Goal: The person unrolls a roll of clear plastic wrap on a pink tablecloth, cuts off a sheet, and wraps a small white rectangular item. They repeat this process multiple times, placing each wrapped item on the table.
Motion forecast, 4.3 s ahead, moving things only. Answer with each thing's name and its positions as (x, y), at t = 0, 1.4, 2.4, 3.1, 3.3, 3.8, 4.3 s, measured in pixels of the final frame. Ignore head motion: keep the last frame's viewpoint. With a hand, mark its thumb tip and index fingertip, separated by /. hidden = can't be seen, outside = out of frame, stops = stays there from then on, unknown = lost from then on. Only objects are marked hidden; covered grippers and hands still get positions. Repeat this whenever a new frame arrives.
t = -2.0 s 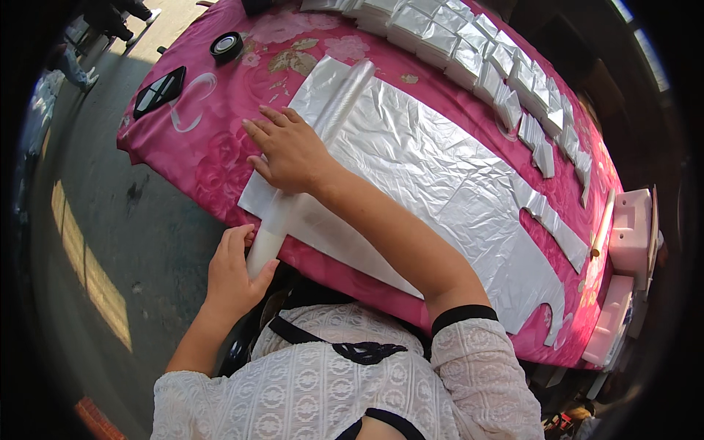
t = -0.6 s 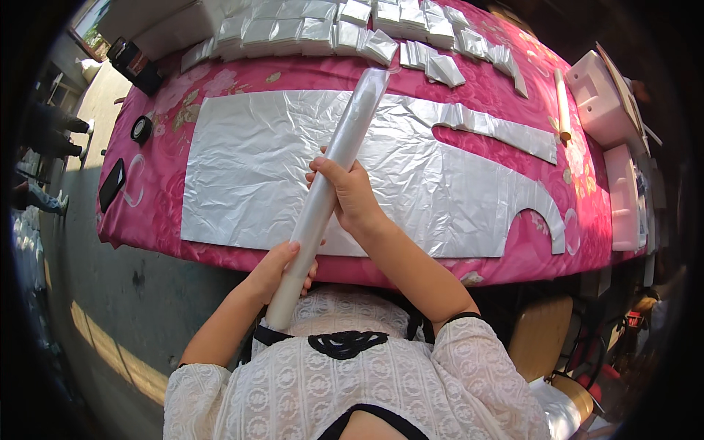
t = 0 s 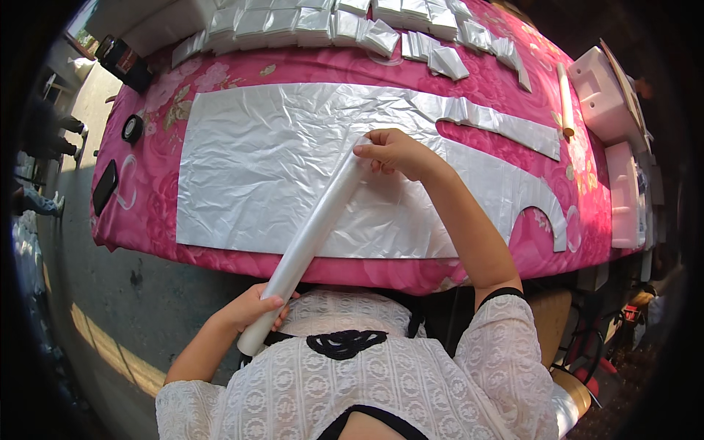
long white roller tube: (307, 245) (358, 210) (353, 187) (352, 116) stops
thin white plastic apron: (324, 214) (348, 177) (351, 207) (349, 203) (350, 204) (351, 169) (352, 169)
left hand: (284, 301)/(297, 297) (349, 296)/(352, 240) (346, 288)/(363, 255) (323, 287)/(338, 274) (326, 276)/(340, 249) (328, 200)/(317, 168) (347, 225)/(346, 183)
right hand: (357, 150)/(361, 157) (377, 95)/(385, 85) (364, 198)/(346, 171) (370, 241)/(345, 223) (369, 238)/(351, 220) (365, 190)/(368, 200) (369, 195)/(371, 156)

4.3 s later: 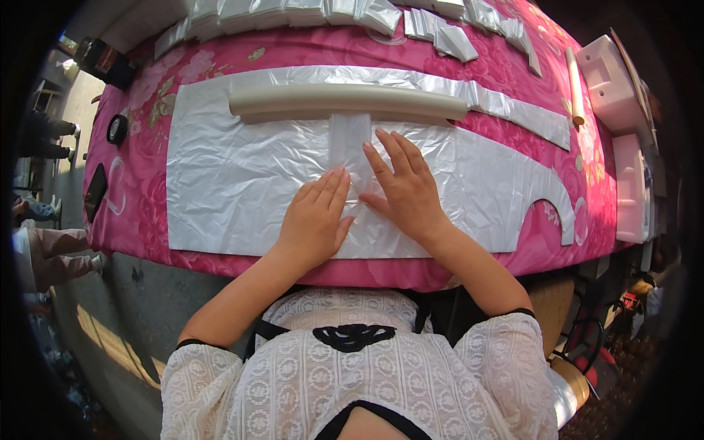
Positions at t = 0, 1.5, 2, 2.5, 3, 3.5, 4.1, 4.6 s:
long white roller tube: (349, 101) (349, 101) (349, 101) (349, 101) (349, 101) (349, 101) (364, 176) (417, 192)
thin white plastic apron: (351, 159) (346, 179) (356, 185) (351, 173) (296, 264) (460, 48) (473, 47) (473, 47)
thin white plastic apron: (319, 159) (319, 159) (319, 159) (319, 159) (319, 159) (319, 159) (319, 159) (373, 161)
left hand: (347, 220)/(345, 174) (331, 194)/(306, 151) (382, 220)/(343, 152) (308, 270)/(318, 257) (281, 281)/(281, 264) (303, 253)/(306, 228) (390, 218)/(371, 154) (432, 246)/(432, 194)
right hand: (370, 187)/(372, 146) (354, 177)/(373, 194) (359, 181)/(371, 192) (314, 188)/(315, 145) (305, 249)/(305, 241) (468, 46)/(483, 44) (401, 243)/(398, 209) (554, 197)/(557, 189)

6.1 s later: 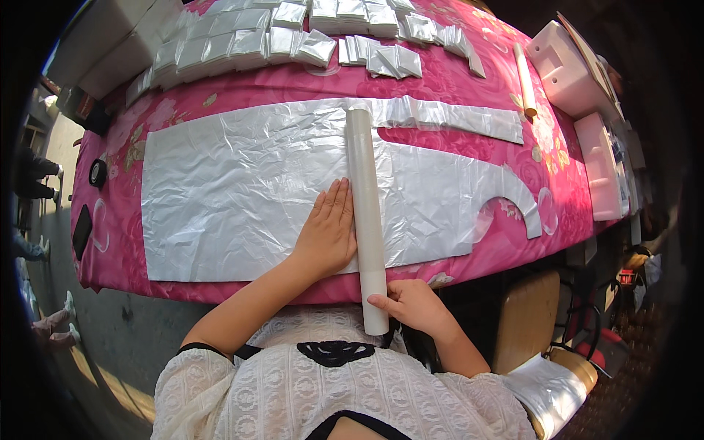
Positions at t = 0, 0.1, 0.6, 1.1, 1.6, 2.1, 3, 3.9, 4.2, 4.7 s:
long white roller tube: (367, 220) (370, 218) (373, 214) (373, 214) (367, 222) (203, 233) (161, 220) (259, 234) (261, 267) (259, 282)
thin white plastic apron: (330, 181) (330, 181) (333, 176) (313, 180) (299, 189) (217, 202) (181, 186) (274, 208) (276, 237) (291, 222)
right hand: (370, 290)/(384, 293) (374, 226)/(380, 233) (480, 89)/(468, 76) (170, 205)/(180, 174) (383, 237)/(370, 198) (211, 263)/(197, 243) (141, 181)/(157, 164) (264, 160)/(275, 157) (325, 126)/(323, 133) (336, 133)/(339, 138)

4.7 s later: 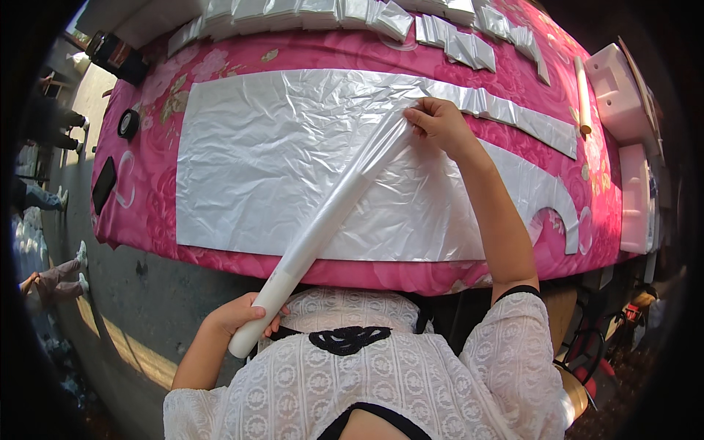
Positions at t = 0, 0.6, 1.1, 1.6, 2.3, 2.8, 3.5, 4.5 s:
long white roller tube: (301, 257) (332, 234) (358, 202) (371, 182) (370, 156) (369, 102) stops
thin white plastic apron: (343, 198) (373, 174) (377, 170) (374, 163) (367, 188) (368, 195) (368, 200) (371, 168)
left hand: (260, 313)/(286, 312) (292, 248)/(297, 222) (359, 296)/(374, 242) (369, 297)/(376, 244) (361, 285)/(380, 252) (343, 284)/(355, 271) (347, 236)/(363, 204) (358, 211)/(365, 179)
right hand: (405, 112)/(406, 118) (414, 91)/(417, 98) (404, 88)/(404, 90) (412, 204)/(400, 172) (411, 165)/(395, 138) (396, 208)/(369, 188) (389, 221)/(376, 207) (386, 184)/(379, 160)

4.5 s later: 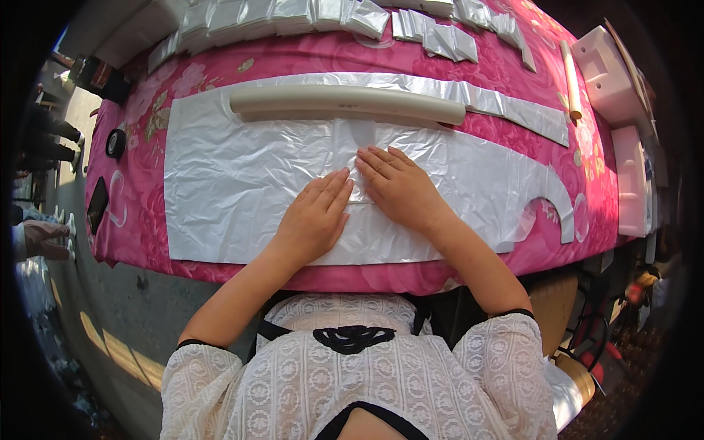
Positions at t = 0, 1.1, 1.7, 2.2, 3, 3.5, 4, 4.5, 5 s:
thin white plastic apron: (354, 170) (350, 196) (360, 200) (378, 198) (291, 277) (474, 56) (449, 49) hidden hidden
bunch of folded white plastic packets: (433, 35) (433, 35) (433, 35) (433, 35) (433, 35) (437, 36) (432, 43) (432, 48) (380, 167)
left hand: (344, 215)/(349, 182) (335, 210)/(314, 168) (378, 223)/(350, 159) (367, 230)/(327, 166) (286, 284)/(284, 278) (422, 45)/(404, 25) (435, 40)/(410, 41) (433, 86)/(417, 58) (401, 211)/(350, 115)
right hand: (371, 185)/(362, 161) (368, 201)/(374, 212) (365, 193)/(375, 210) (363, 213)/(366, 182) (302, 268)/(300, 263) (481, 54)/(481, 55) (445, 47)/(455, 51) (427, 81)/(426, 61) (364, 198)/(391, 121)

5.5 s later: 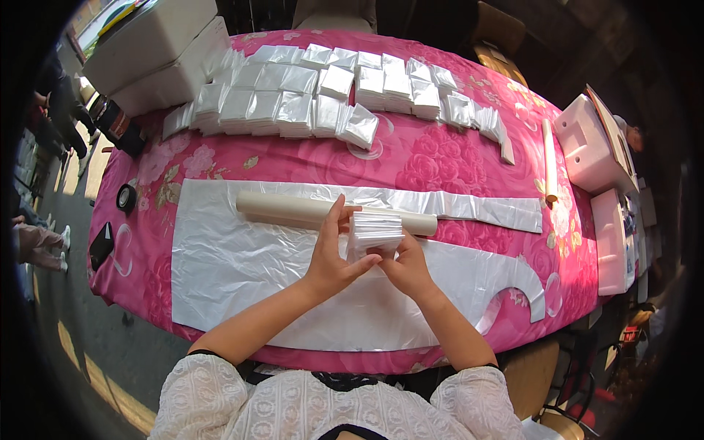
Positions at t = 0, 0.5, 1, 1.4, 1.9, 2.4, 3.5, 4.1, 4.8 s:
long white roller tube: (336, 214) (336, 214) (336, 214) (336, 214) (336, 214) (334, 216) (379, 298) (378, 312) (395, 300)
thin white plastic apron: (352, 291) (352, 291) (352, 291) (352, 291) (352, 291) (352, 291) (359, 253) (339, 281) (313, 259)
bunch of folded white plastic packets: (375, 234) (407, 153) (401, 154) (367, 121) stops
small stack of folded white plastic packets: (359, 126) (362, 127) (362, 129) (332, 109) stops
left hand: (376, 253)/(343, 195) (354, 144)/(367, 127) (354, 140)/(363, 124) (325, 128)/(332, 107) (338, 146)/(340, 110) (308, 245)/(311, 205) (381, 336)/(390, 289) (315, 308)/(317, 310) (203, 268)/(205, 270)
right hand: (372, 253)/(372, 229) (407, 155)/(405, 155) (399, 158)/(398, 160) (364, 120)/(368, 125) (354, 145)/(378, 110) (388, 235)/(394, 199) (526, 281)/(531, 278) (341, 386)/(358, 365) (383, 378)/(391, 369)

